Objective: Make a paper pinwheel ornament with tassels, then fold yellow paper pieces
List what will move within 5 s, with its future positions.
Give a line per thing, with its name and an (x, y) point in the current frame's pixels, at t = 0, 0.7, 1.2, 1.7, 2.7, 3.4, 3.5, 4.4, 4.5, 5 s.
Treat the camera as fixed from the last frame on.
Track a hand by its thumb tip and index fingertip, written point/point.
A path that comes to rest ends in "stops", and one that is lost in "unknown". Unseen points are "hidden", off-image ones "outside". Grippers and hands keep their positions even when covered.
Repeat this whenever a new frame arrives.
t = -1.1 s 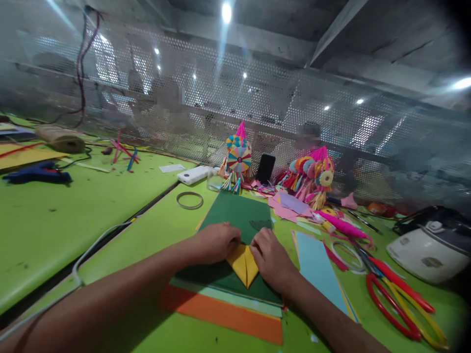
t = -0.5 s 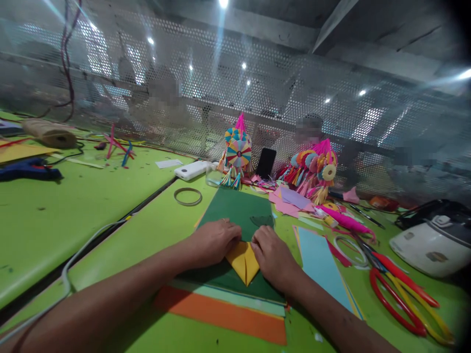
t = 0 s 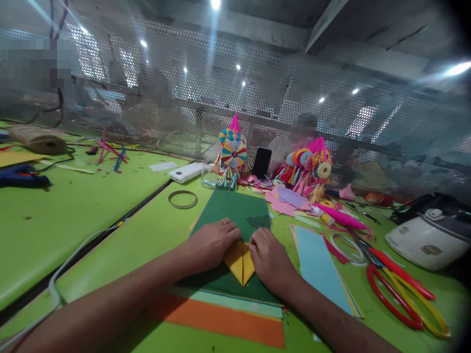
left hand: (235, 241)/(232, 247) (233, 239)/(232, 245) (235, 240)/(232, 245) (237, 240)/(233, 245) (236, 241)/(233, 245) (238, 244)/(235, 248) (239, 249)/(234, 251) (234, 262)/(237, 262) stops

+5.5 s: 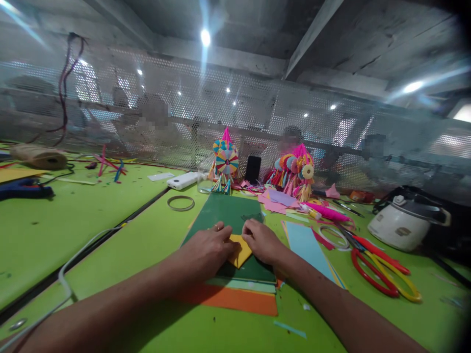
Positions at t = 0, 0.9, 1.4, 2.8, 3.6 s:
left hand: (231, 253)/(234, 253) (237, 256)/(232, 255) (234, 253)/(231, 256) (239, 259)/(233, 259) (238, 277)/(231, 268)
right hand: (246, 235)/(245, 238) (254, 280)/(237, 279) (245, 269)/(230, 270) (264, 251)/(256, 251) (262, 254)/(250, 254)

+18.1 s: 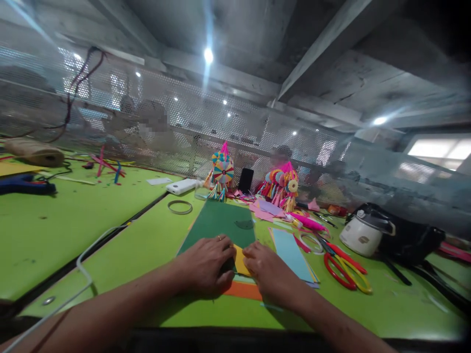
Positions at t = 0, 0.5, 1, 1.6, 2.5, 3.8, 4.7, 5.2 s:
folded yellow paper: (240, 261) (239, 261) (239, 262) (244, 261) (242, 254) (234, 222) (234, 226) (236, 227)
left hand: (231, 273)/(235, 260) (230, 273)/(233, 261) (232, 273)/(233, 257) (232, 273)/(235, 251) (229, 248)/(230, 233) (238, 228)/(236, 235) (239, 231)/(235, 235) (239, 234)/(233, 240)
right hand: (253, 270)/(248, 275) (248, 266)/(237, 254) (248, 267)/(238, 259) (258, 276)/(253, 273) (246, 248)/(249, 250) (239, 223)/(244, 234) (239, 224)/(246, 238) (250, 214)/(248, 227)

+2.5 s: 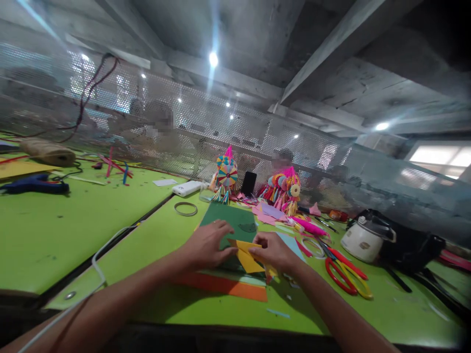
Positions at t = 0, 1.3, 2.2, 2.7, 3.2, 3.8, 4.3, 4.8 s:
folded yellow paper: (248, 256) (240, 225) (240, 228) (243, 230) (242, 235) (246, 231) (240, 231) (239, 231)
left hand: (236, 250)/(235, 236) (244, 231)/(242, 237) (246, 234)/(241, 238) (245, 237)/(239, 242) (244, 237)/(241, 242) (237, 237)/(237, 238) (248, 233)/(250, 247) (245, 227)/(246, 235)
right hand: (251, 250)/(255, 252) (245, 226)/(249, 236) (245, 227)/(251, 241) (256, 218)/(253, 230) (248, 221)/(249, 234) (248, 218)/(250, 235) (249, 225)/(240, 233) (243, 229)/(237, 228)

